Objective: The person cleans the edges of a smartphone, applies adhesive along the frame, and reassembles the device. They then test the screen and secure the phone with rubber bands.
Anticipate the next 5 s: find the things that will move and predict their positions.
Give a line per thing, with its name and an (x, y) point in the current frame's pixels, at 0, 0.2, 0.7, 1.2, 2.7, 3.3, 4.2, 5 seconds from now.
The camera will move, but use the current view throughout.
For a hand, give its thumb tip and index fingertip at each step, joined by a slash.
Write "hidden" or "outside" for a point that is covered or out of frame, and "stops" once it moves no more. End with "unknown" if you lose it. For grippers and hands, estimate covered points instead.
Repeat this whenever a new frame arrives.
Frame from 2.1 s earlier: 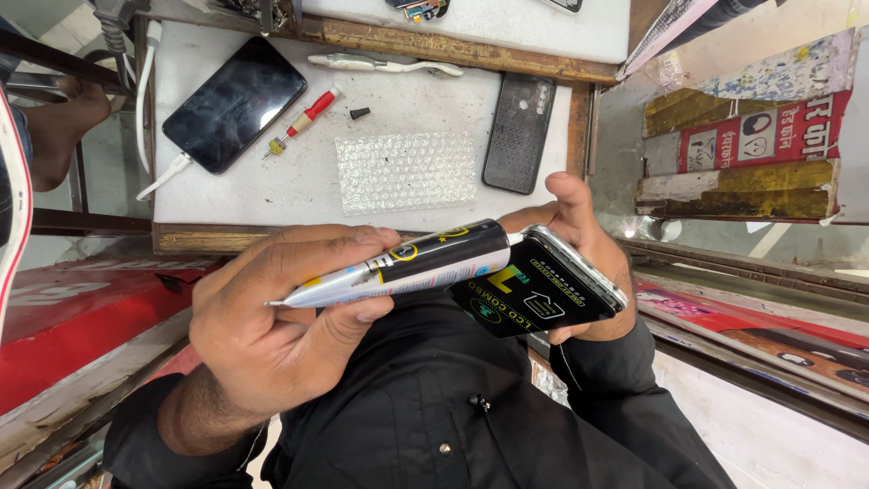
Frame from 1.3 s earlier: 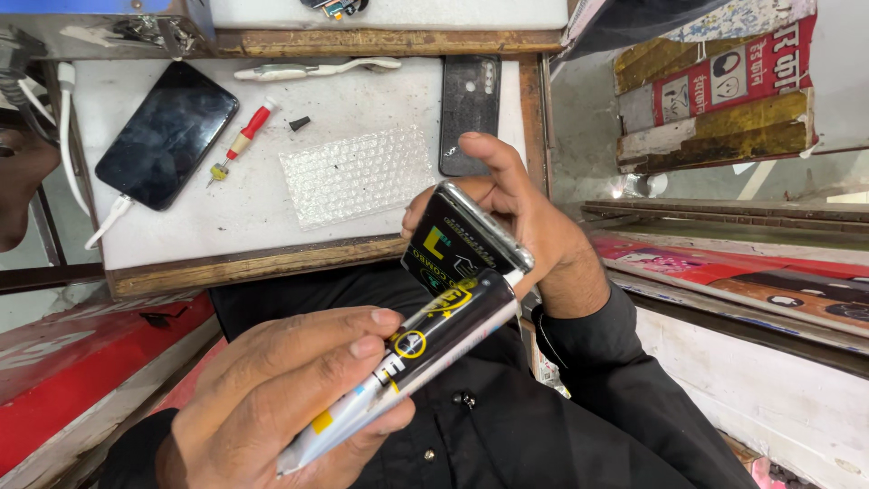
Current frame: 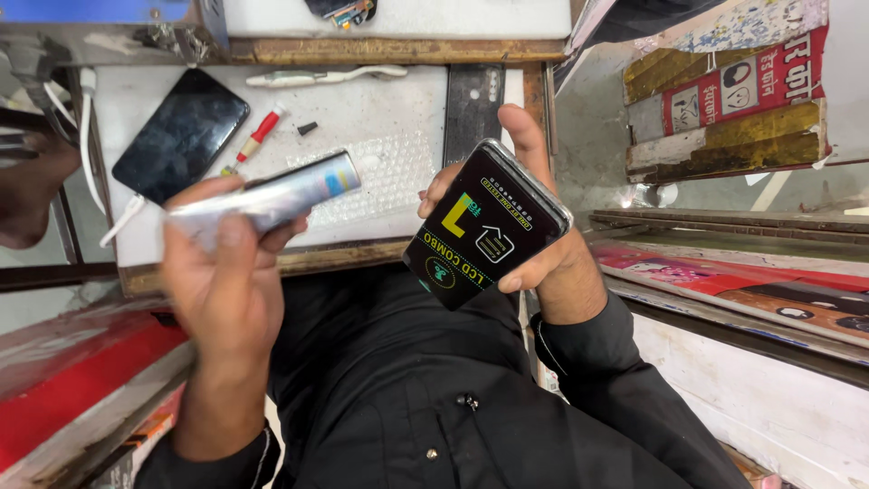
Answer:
smartphone with new screen: (486, 225) (479, 218) (450, 242) (454, 244) (424, 187) (381, 251) (383, 152) (383, 152)
adhesive tube: (265, 201) (301, 186) (287, 180) (287, 180) (287, 180) (287, 180) (341, 217) (445, 223)
small black nozzle cap: (307, 128) (307, 128) (307, 128) (307, 128) (307, 128) (307, 128) (307, 128) (361, 162)
LCD COMBO protective film: (483, 228) (475, 221) (448, 244) (451, 246) (426, 189) (381, 251) (383, 152) (383, 152)
left hand: (248, 220)/(240, 189) (288, 199)/(237, 159) (447, 319)/(437, 241) (444, 320)/(449, 250) (391, 252)/(387, 227) (333, 233)/(326, 210) (368, 243)/(345, 195) (397, 204)/(402, 176)
right hand: (495, 286)/(506, 109) (485, 283)/(519, 110) (464, 304)/(472, 154) (477, 312)/(471, 163) (468, 170)/(440, 138) (436, 267)/(421, 246) (408, 220)/(416, 163) (409, 243)/(422, 217)

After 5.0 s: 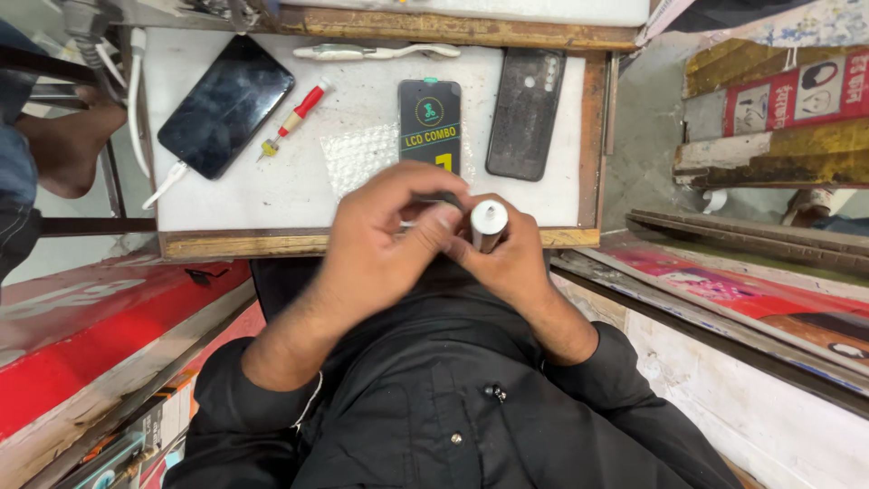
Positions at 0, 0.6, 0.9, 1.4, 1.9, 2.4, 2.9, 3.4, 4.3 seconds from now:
smartphone with new screen: (430, 139) (430, 139) (430, 139) (430, 139) (430, 139) (430, 139) (430, 139) (434, 144) (436, 161)
adhesive tube: (486, 224) (481, 232) (481, 230) (566, 84) outside stops
small black nozzle cap: (406, 151) (470, 206) (470, 206) (585, 15) hidden hidden hidden hidden hidden
LCD COMBO protective film: (430, 139) (430, 139) (430, 139) (430, 139) (430, 139) (430, 139) (430, 139) (434, 144) (436, 168)
left hand: (443, 206)/(452, 177) (469, 223)/(475, 187) (470, 220)/(473, 185) (447, 212)/(438, 157) (485, 297)/(470, 189) (474, 271)/(435, 163) (402, 190)/(407, 175) (434, 106)/(401, 96) (422, 167)/(416, 133)
right hand: (446, 240)/(461, 213) (444, 242)/(462, 215) (445, 241)/(462, 205) (536, 124)/(551, 90) (602, 140)/(533, 67) (464, 257)/(458, 148) (534, 161)/(543, 148) (440, 225)/(467, 162) (474, 156)/(472, 137)

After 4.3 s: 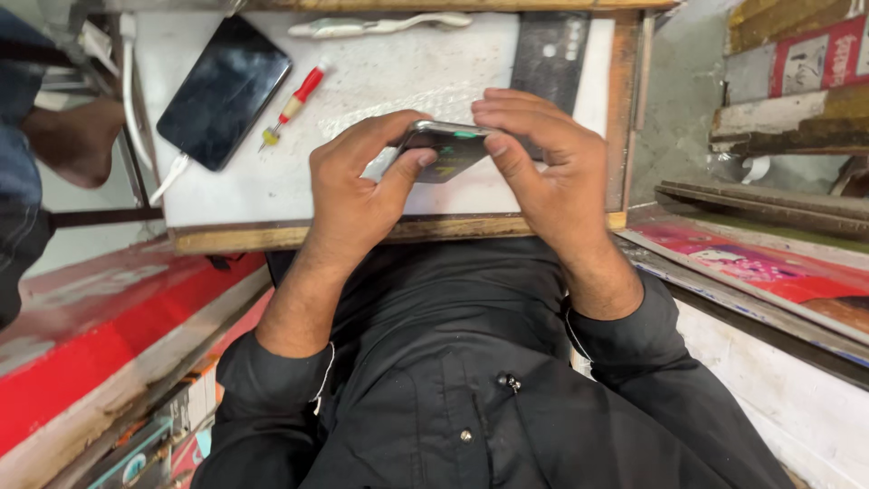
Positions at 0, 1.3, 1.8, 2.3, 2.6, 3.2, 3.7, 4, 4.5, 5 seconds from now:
smartphone with new screen: (445, 147) (449, 160) (462, 158) (487, 113) (449, 129) (422, 197) (450, 169) (480, 161) (483, 164) (468, 140)
LCD COMBO protective film: (445, 153) (450, 165) (463, 161) (488, 114) (450, 129) (424, 203) (451, 176) (483, 170) (482, 169) (466, 144)
left hand: (431, 152)/(423, 116) (441, 165)/(432, 128) (453, 164)/(447, 122) (399, 155)/(381, 112) (409, 155)/(387, 121) (431, 201)/(415, 180) (444, 214)/(407, 150) (441, 228)/(415, 181) (428, 211)/(426, 179) (353, 158)/(353, 161)
right hand: (487, 140)/(485, 118) (507, 151)/(507, 134) (478, 176)/(485, 120) (532, 126)/(550, 81) (493, 142)/(490, 108) (450, 192)/(458, 164) (493, 157)/(510, 125) (547, 131)/(546, 90) (537, 139)/(538, 110) (518, 122)/(532, 90)

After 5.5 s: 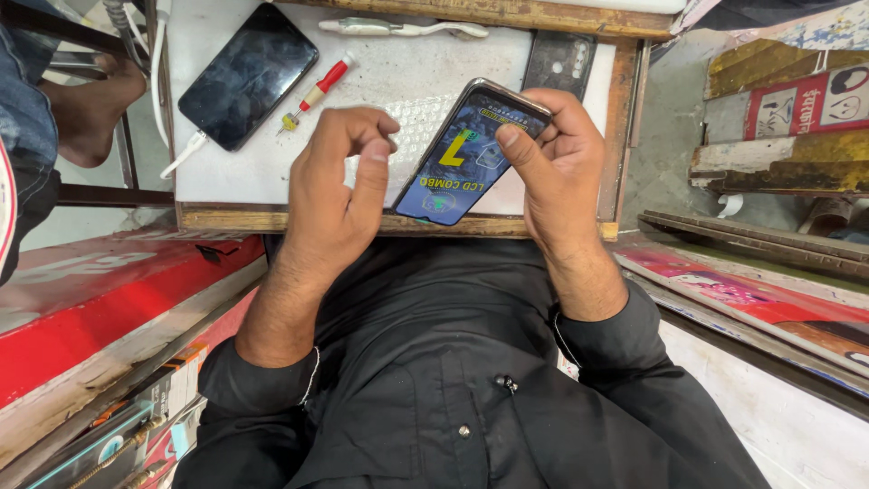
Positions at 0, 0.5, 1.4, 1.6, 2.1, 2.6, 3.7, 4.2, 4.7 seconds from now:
smartphone with new screen: (471, 152) (460, 158) (420, 200) (447, 144) (388, 154) (445, 168) (470, 126) (479, 128) (475, 133)
LCD COMBO protective film: (470, 155) (459, 160) (420, 200) (447, 144) (388, 154) (445, 168) (471, 129) (457, 243) (455, 218)
left hand: (381, 137)/(379, 149) (393, 140)/(388, 122) (403, 220)/(358, 148) (364, 203)/(321, 139) (410, 194)/(415, 172) (448, 208)/(450, 168) (457, 158)/(462, 145) (443, 301)/(449, 285) (440, 262)/(441, 245)
right hand: (504, 131)/(518, 100) (497, 124)/(503, 98) (463, 197)/(467, 171) (497, 165)/(496, 147) (491, 193)/(437, 162) (491, 154)/(425, 164) (511, 114)/(443, 103) (525, 116)/(445, 102) (522, 125)/(441, 109)

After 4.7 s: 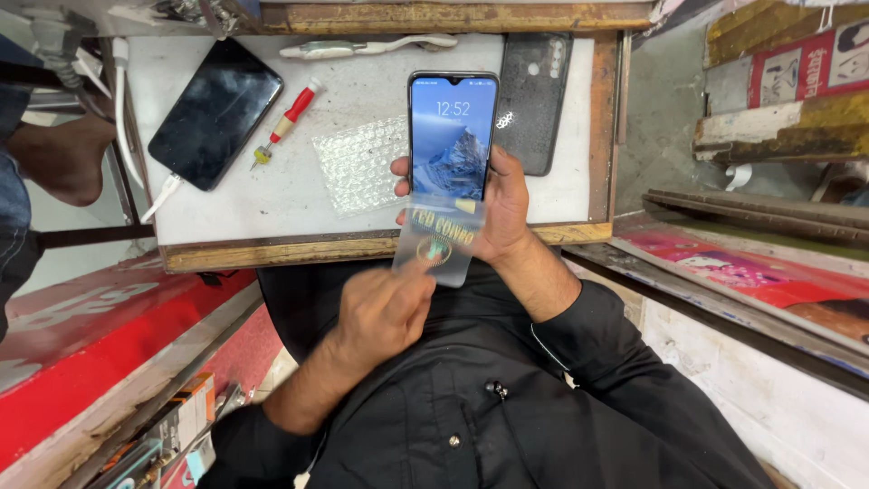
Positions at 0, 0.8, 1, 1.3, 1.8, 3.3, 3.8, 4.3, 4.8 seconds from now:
smartphone with new screen: (451, 149) (448, 149) (447, 148) (449, 145) (449, 142) (469, 161) (462, 149) (353, 207) (396, 192)
LCD COMBO protective film: (439, 238) (440, 189) (438, 196) (440, 197) (443, 186) (457, 258) (462, 148) (366, 211) hidden
left hand: (428, 283)/(426, 268) (421, 233)/(409, 225) (427, 240)/(417, 233) (431, 243)/(422, 238) (432, 237)/(424, 231) (444, 315)/(444, 306) (423, 223)/(381, 182) (357, 208)/(331, 198) (411, 201)/(389, 163)
right hand: (498, 137)/(414, 128) (492, 136)/(413, 132) (491, 134)/(412, 127) (493, 129)/(412, 122) (493, 126)/(416, 118) (514, 141)/(432, 143) (525, 140)/(421, 122) (451, 180)/(469, 97) (413, 189)/(417, 163)

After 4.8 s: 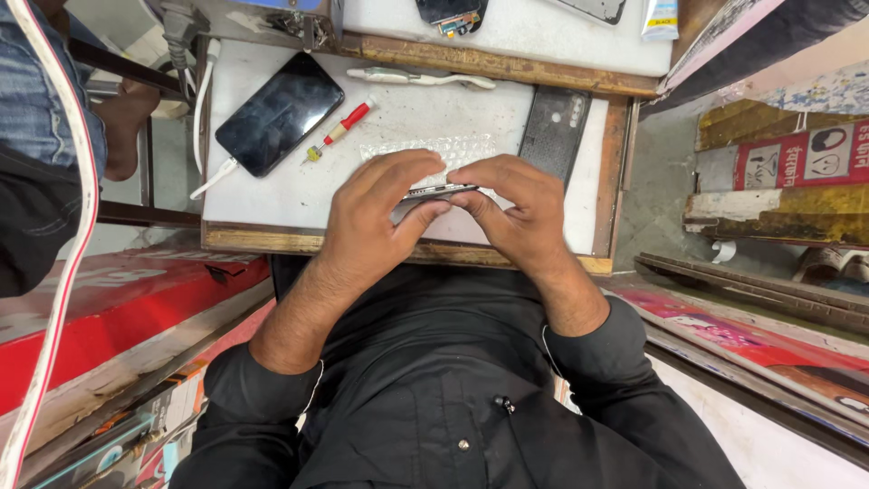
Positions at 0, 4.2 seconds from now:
smartphone with new screen: (434, 197) (460, 199)
left hand: (446, 206)/(434, 171) (408, 125)/(419, 103)
right hand: (448, 197)/(456, 175) (487, 176)/(506, 142)

